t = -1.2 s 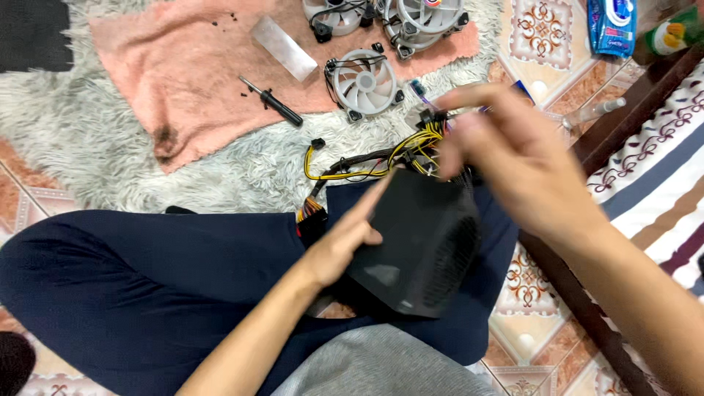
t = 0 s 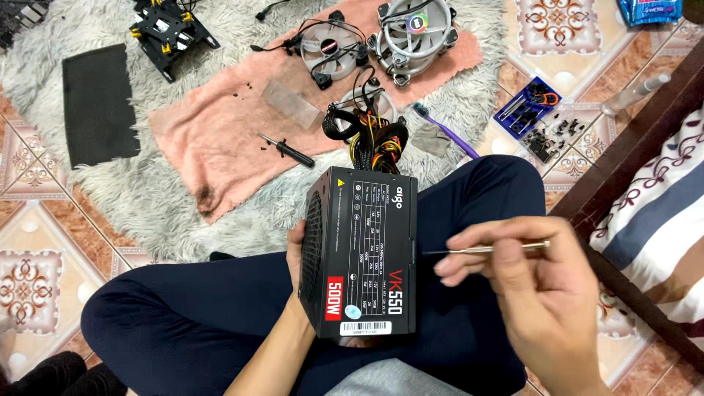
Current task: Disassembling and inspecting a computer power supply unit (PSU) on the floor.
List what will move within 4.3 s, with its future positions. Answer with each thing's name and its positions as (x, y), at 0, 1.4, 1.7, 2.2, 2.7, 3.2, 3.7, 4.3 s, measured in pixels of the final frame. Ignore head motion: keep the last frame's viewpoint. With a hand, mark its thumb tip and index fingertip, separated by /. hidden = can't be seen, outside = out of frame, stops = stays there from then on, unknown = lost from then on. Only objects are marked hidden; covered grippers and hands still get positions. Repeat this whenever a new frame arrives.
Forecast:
black power supply unit with cables: (361, 253) (444, 279) (445, 287) (463, 283) (475, 274) (463, 278) stops
thin silver precision screwdriver: (489, 249) (562, 276) (571, 280) (610, 265) (585, 240) (514, 270) (501, 279) (505, 271)
left hand: (299, 226)/(321, 215) (416, 218)/(418, 240) (400, 214)/(414, 247) (420, 196)/(419, 192) (473, 279)/(443, 196) (471, 319)/(444, 220) (471, 323)/(446, 222) (474, 324)/(449, 221)
right hand: (505, 246)/(495, 242) (532, 271)/(539, 277) (545, 274)/(549, 288) (571, 266)/(566, 269) (569, 252)/(552, 242) (518, 273)/(508, 274) (499, 286)/(519, 301) (504, 299)/(545, 304)

